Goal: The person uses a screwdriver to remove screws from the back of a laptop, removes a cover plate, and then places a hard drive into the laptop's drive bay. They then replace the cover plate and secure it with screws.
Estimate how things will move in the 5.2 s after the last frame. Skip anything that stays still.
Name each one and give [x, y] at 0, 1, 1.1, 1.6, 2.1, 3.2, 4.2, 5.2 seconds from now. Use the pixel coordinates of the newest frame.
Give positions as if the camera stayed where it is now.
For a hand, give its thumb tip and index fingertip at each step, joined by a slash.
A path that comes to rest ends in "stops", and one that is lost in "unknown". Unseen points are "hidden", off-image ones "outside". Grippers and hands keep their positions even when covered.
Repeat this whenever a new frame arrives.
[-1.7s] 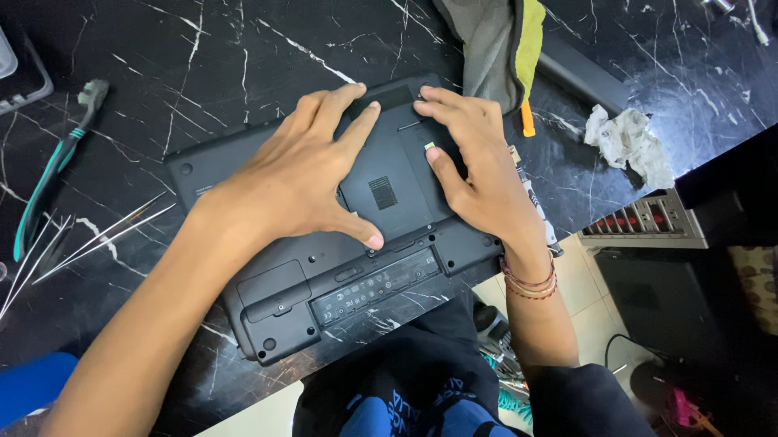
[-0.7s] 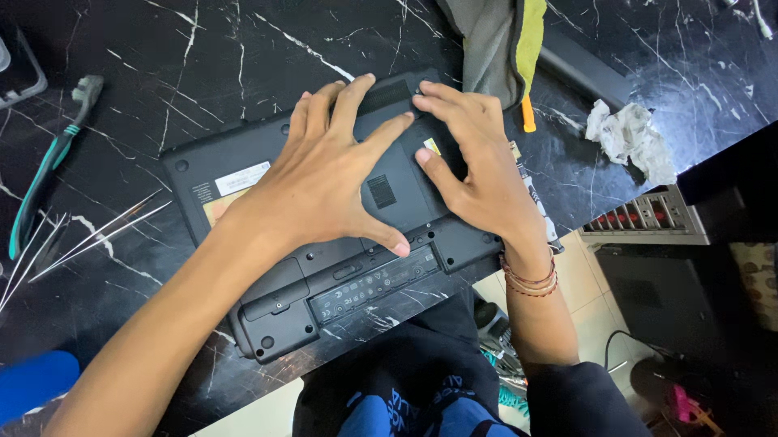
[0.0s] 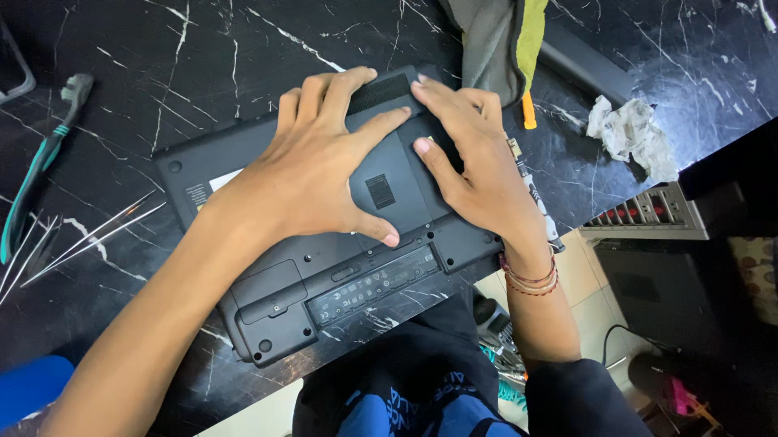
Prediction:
black laptop cover plate: [387, 161] [377, 155] [376, 154] [377, 156] [376, 156] [371, 160] [388, 159] [416, 211]
left hand: [390, 252]/[405, 115] [375, 201]/[349, 87] [372, 204]/[356, 95] [369, 203]/[359, 102] [366, 201]/[356, 97] [314, 193]/[300, 111] [325, 105]/[343, 89] [346, 160]/[354, 146]
right hand: [421, 139]/[414, 89] [437, 112]/[408, 61] [439, 111]/[401, 61] [430, 109]/[403, 68] [434, 109]/[404, 60] [399, 109]/[381, 79] [410, 98]/[413, 62] [439, 196]/[409, 172]

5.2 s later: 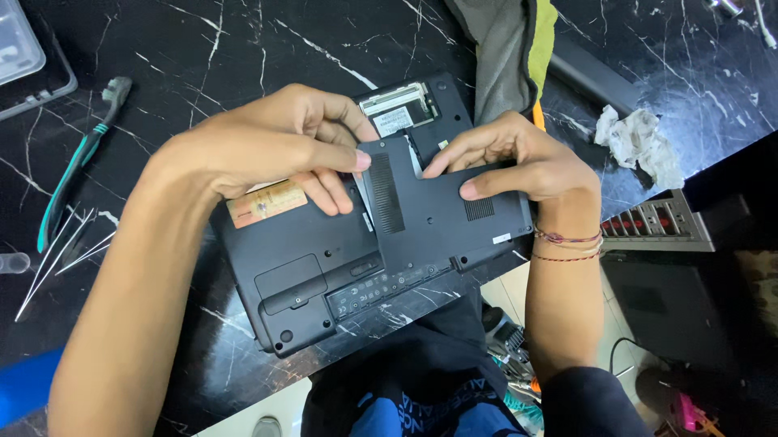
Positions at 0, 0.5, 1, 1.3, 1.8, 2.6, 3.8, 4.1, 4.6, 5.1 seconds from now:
black laptop cover plate: [435, 212] [414, 160] [412, 155] [399, 163] [397, 163] [398, 164] [394, 166] [399, 167] [412, 167] [406, 165]
left hand: [371, 163]/[378, 151] [374, 156]/[368, 117] [337, 137]/[352, 101] [328, 147]/[346, 97] [323, 138]/[337, 96] [417, 273]/[382, 119] [384, 252]/[380, 123] [411, 236]/[402, 114] [432, 236]/[418, 132] [422, 195]/[393, 127]
right hand: [457, 199]/[428, 176] [444, 166]/[421, 146] [431, 176]/[417, 126] [421, 188]/[408, 135] [416, 187]/[402, 133] [469, 127]/[447, 114] [438, 126]/[435, 105] [436, 125]/[426, 90] [438, 125]/[428, 99] [451, 121]/[428, 93]

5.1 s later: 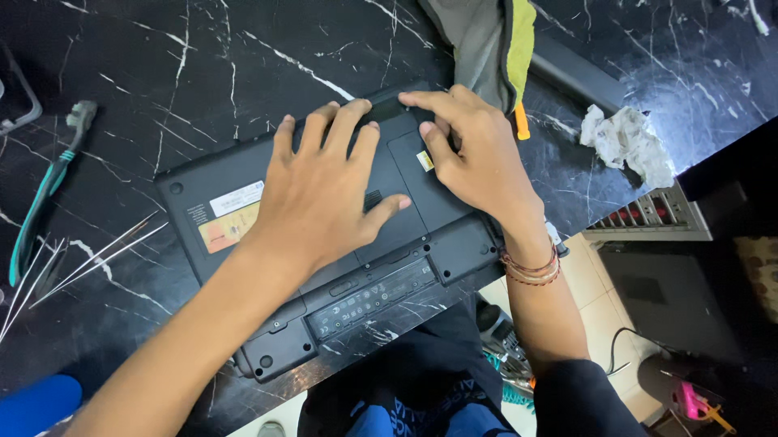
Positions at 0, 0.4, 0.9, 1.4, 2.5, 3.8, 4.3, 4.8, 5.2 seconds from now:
black laptop cover plate: [383, 174] [372, 173] [370, 175] [365, 163] [378, 164] stops
black and silver screwdriver: [552, 232] [552, 232] [552, 232] hidden [544, 203] [434, 170] [411, 201] [411, 201] [405, 240]
left hand: [402, 204]/[368, 135] [362, 223]/[345, 122] [344, 237]/[331, 139] [371, 302]/[376, 235] [507, 223]/[506, 228] [345, 177]/[384, 173] [336, 174]/[387, 185] [331, 172]/[387, 186] [331, 168]/[386, 184]
right hand: [428, 126]/[402, 99] [414, 133]/[396, 105] [382, 228]/[356, 151] [393, 241]/[380, 226] [541, 217]/[542, 211] [424, 178]/[483, 105] [402, 213]/[449, 154] [405, 207]/[450, 152] [375, 273]/[433, 228]

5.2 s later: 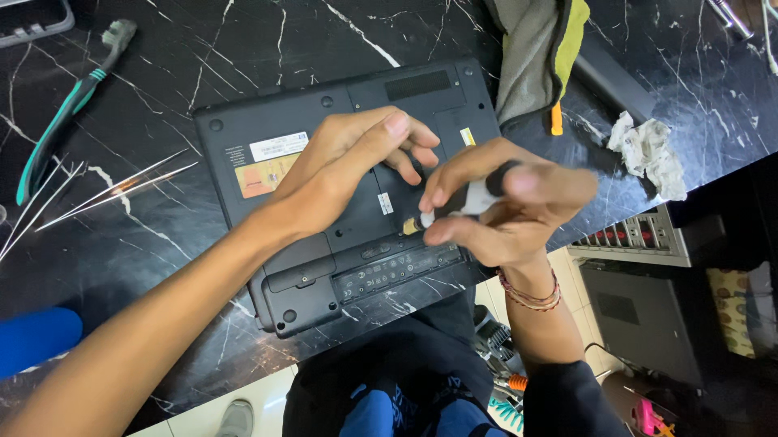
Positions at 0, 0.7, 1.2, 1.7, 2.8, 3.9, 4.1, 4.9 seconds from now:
black and silver screwdriver: [464, 200] [466, 188] [458, 198] [453, 201] [434, 205] [444, 205] [428, 219] [533, 156]
left hand: [400, 118]/[434, 150] [396, 115]/[434, 148] [395, 110]/[433, 147] [394, 111]/[434, 149] [396, 113]/[434, 153] [396, 111]/[434, 152] [396, 110]/[434, 150] [442, 120]/[486, 194]
right hand: [422, 233]/[517, 180] [420, 220]/[509, 160] [448, 238]/[501, 179] [408, 249]/[478, 177] [436, 242]/[461, 199] [396, 247]/[462, 191] [426, 235]/[450, 218] [504, 166]/[612, 119]

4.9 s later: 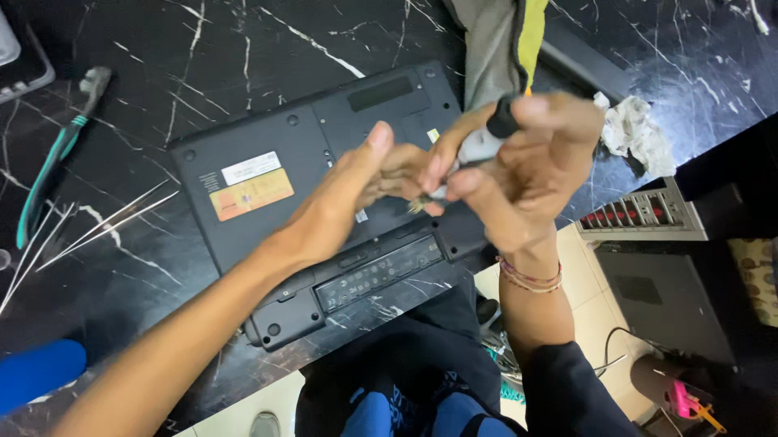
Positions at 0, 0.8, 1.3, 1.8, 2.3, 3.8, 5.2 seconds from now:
black and silver screwdriver: [468, 154] [484, 131] [480, 134] [461, 176] [471, 189] [481, 139] [471, 184]
left hand: [377, 130]/[446, 193] [420, 153]/[462, 185] [426, 164]/[457, 205] [416, 161]/[435, 210] [419, 167]/[458, 197] [436, 188]/[451, 205] [425, 174]/[456, 191]
right hand: [450, 165]/[525, 113] [475, 140]/[521, 67] [474, 150]/[518, 87] [463, 195]/[489, 169] [445, 222]/[489, 185] [481, 149]/[522, 87] [471, 202]/[493, 176]

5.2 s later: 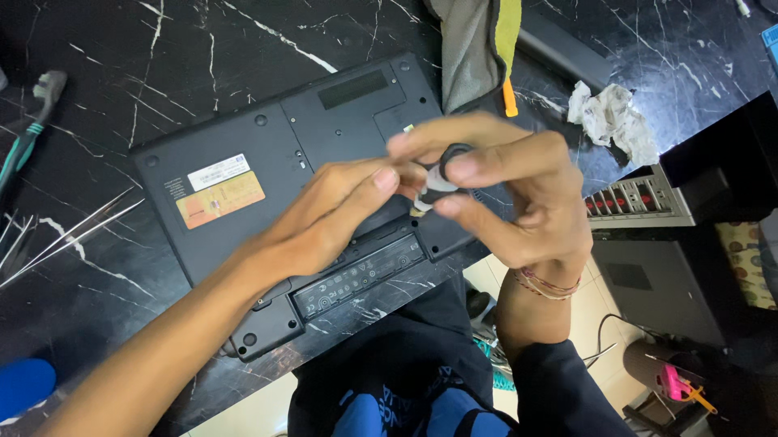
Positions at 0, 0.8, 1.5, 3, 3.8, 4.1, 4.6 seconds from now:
black and silver screwdriver: [438, 182] [430, 196] [442, 190] [464, 169] [450, 198] outside outside
left hand: [391, 172]/[430, 188] [376, 166]/[436, 165] [377, 167]/[436, 171] [378, 171]/[433, 173] [376, 162]/[437, 174] outside/[431, 13] outside/[409, 14]
right hand: [441, 201]/[457, 174] [412, 228]/[433, 191] [446, 205]/[473, 174] [424, 191]/[503, 138] [432, 217]/[469, 189] outside outside

